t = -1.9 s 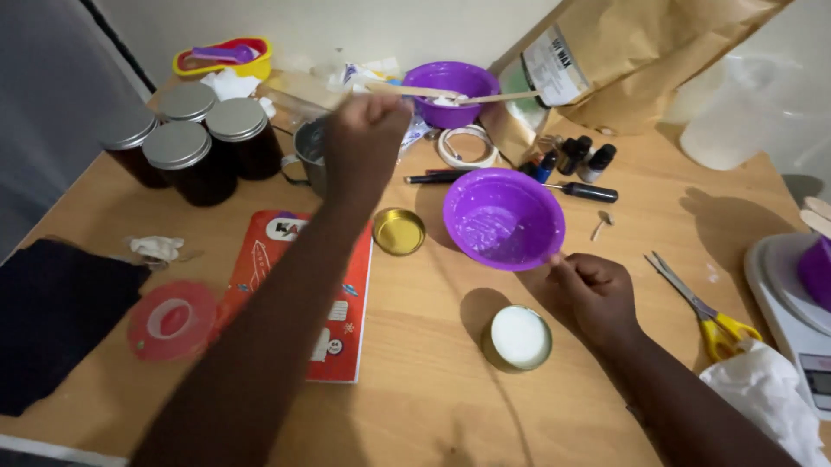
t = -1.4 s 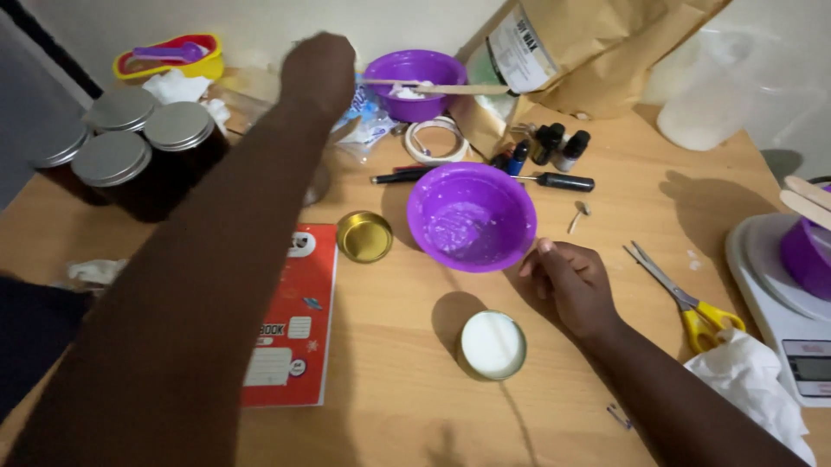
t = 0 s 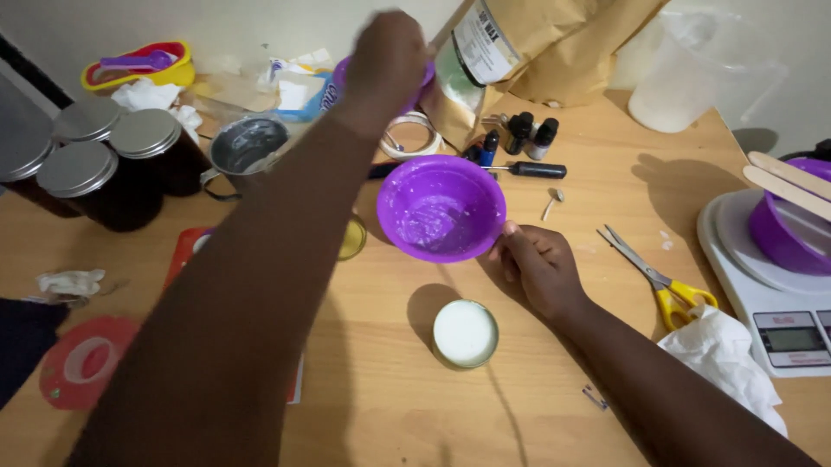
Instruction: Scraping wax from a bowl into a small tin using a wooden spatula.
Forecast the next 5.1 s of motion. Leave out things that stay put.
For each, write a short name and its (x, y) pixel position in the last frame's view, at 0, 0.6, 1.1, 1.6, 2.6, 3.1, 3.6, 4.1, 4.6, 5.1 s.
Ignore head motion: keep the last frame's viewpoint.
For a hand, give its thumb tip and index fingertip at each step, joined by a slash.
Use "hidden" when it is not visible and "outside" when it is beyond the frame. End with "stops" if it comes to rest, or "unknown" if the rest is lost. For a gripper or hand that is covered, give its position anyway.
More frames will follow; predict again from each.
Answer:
wide wooden spatula: hidden hidden (396, 26) (581, 213) (576, 230) (555, 243) (558, 239) (554, 240) stops
left hand: (415, 75)/(418, 65) (408, 51)/(380, 63) outside/(381, 6) (675, 343)/(666, 312) (450, 388)/(460, 287) (449, 398)/(471, 315) stops
right hand: (510, 224)/(489, 261) (506, 224)/(488, 261) (514, 224)/(497, 260) (555, 259)/(667, 221) (670, 149)/(618, 148) (607, 162)/(577, 172) (605, 151)/(578, 174) (598, 149)/(575, 174) (595, 154)/(573, 178) (593, 158)/(568, 180)

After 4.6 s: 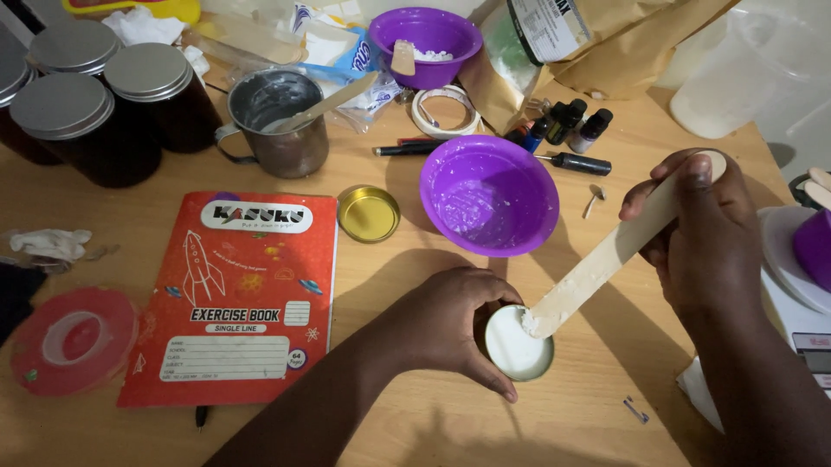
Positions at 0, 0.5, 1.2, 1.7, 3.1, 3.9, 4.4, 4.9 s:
wide wooden spatula: (625, 243) (620, 244) (612, 246) (605, 251) (584, 265) (636, 248) (608, 253) (584, 264)
right hand: (701, 150)/(664, 174) (694, 154)/(656, 176) (682, 154)/(644, 177) (672, 156)/(635, 182) (647, 176)/(611, 196) (745, 159)/(695, 178) (703, 165)/(658, 185) (665, 182)/(625, 198)

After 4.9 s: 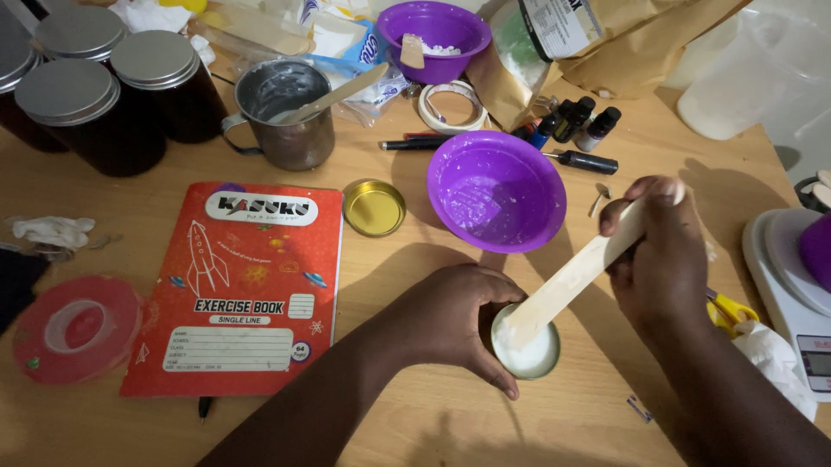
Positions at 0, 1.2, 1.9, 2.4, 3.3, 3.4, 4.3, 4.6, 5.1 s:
wide wooden spatula: (591, 262) (601, 262) (638, 245) (606, 258) (649, 249) (643, 250) (660, 245) (650, 250) (610, 265)
left hand: (514, 404)/(528, 323) (513, 402)/(513, 335) (515, 401)/(514, 332) (515, 399)/(520, 330) (516, 398)/(524, 329) (520, 399)/(513, 333) (517, 401)/(523, 331) (517, 399)/(513, 334) (516, 401)/(520, 330)
right hand: (674, 180)/(633, 197) (681, 172)/(641, 193) (746, 153)/(695, 175) (695, 173)/(651, 193) (745, 150)/(700, 177) (733, 155)/(689, 178) (753, 156)/(721, 175) (759, 162)/(712, 180) (708, 175)/(659, 197)

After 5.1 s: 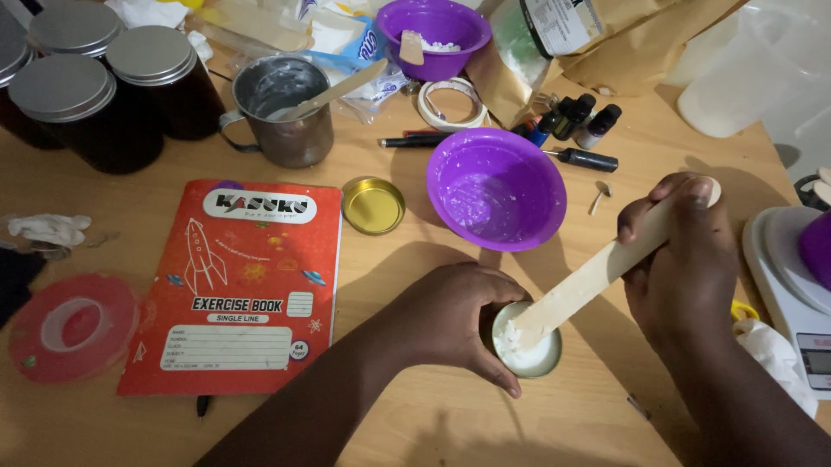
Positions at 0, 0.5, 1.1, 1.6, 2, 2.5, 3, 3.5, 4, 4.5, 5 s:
wide wooden spatula: (610, 263) (680, 248) (643, 261) (622, 266) (674, 249) (650, 259) (693, 270) (693, 288) (688, 286) (663, 284) (625, 277)
left hand: (516, 400)/(520, 328) (517, 398)/(521, 330) (519, 399)/(517, 333) (519, 396)/(504, 333) (517, 398)/(521, 330) (517, 401)/(523, 320) (503, 401)/(532, 290) (508, 408)/(527, 305) (516, 402)/(528, 319) (513, 402)/(518, 326) (510, 401)/(524, 330)
right hand: (711, 173)/(660, 195) (789, 155)/(738, 179) (727, 160)/(694, 178) (695, 179)/(660, 189) (779, 160)/(736, 187) (751, 182)/(729, 200) (774, 212)/(756, 221) (757, 241)/(727, 237) (744, 246)/(721, 249) (718, 246)/(699, 253) (681, 233)/(656, 244)

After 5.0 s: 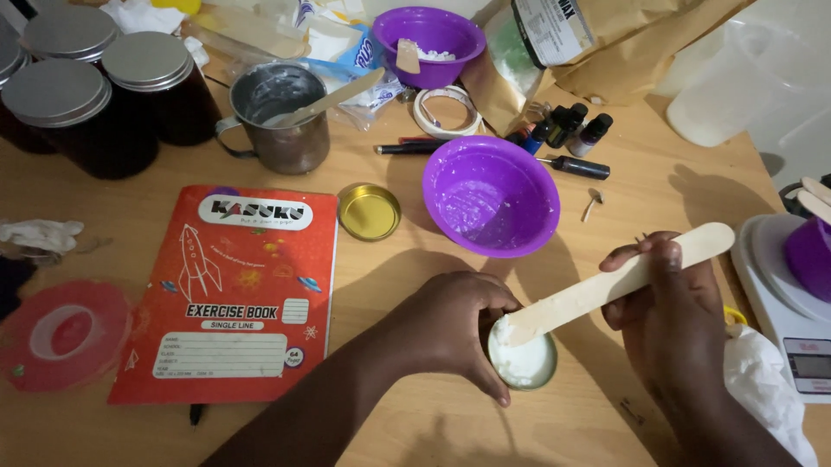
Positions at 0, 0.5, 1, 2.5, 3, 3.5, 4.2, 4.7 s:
wide wooden spatula: (617, 284) (666, 289) (677, 292) (621, 294) (599, 298) (690, 285) (705, 288) (668, 260)
small gold tin of white wax: (522, 350) (523, 350) (522, 350) (523, 350) (523, 350) (525, 348) (536, 306) (534, 166)
left hand: (505, 408)/(518, 337) (505, 406)/(520, 334) (507, 408)/(526, 325) (508, 409)/(522, 331) (506, 405)/(526, 328) (508, 405)/(526, 332) (531, 367)/(540, 267) (485, 176)/(553, 124)
right hand: (671, 242)/(647, 252) (721, 241)/(696, 253) (728, 247)/(715, 257) (672, 244)/(652, 257) (654, 250)/(633, 263) (748, 243)/(722, 254) outside/(817, 266) (710, 291)/(680, 276)

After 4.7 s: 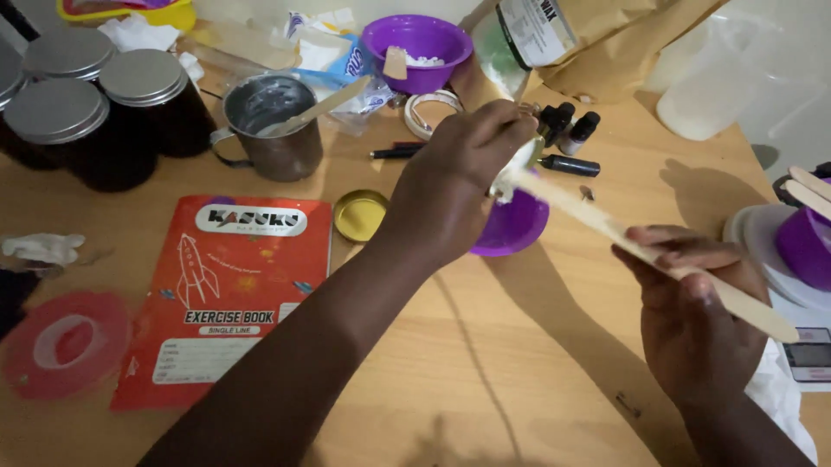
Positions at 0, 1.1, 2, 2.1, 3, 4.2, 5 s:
wide wooden spatula: (649, 254) (646, 248) (642, 224) (635, 227) (588, 254) (669, 220) (682, 223)
small gold tin of white wax: (517, 166) (528, 136) (478, 188) (526, 291) (541, 372) stops
purple plastic bowl with wax residue: (504, 215) (504, 215) (504, 215) (504, 215) (492, 213) (490, 250) (485, 248)
left hand: (470, 178)/(532, 125) (501, 148)/(553, 139) (506, 206)/(456, 144) (531, 297)/(532, 241) (442, 229)/(439, 194) (435, 234)/(455, 212) (434, 231)/(452, 213)
right hand: (690, 283)/(662, 270) (670, 257)/(656, 254) (691, 231)/(667, 239) (688, 228)/(664, 243) (616, 265)/(605, 254) (711, 204)/(698, 207) (740, 206)/(731, 207)

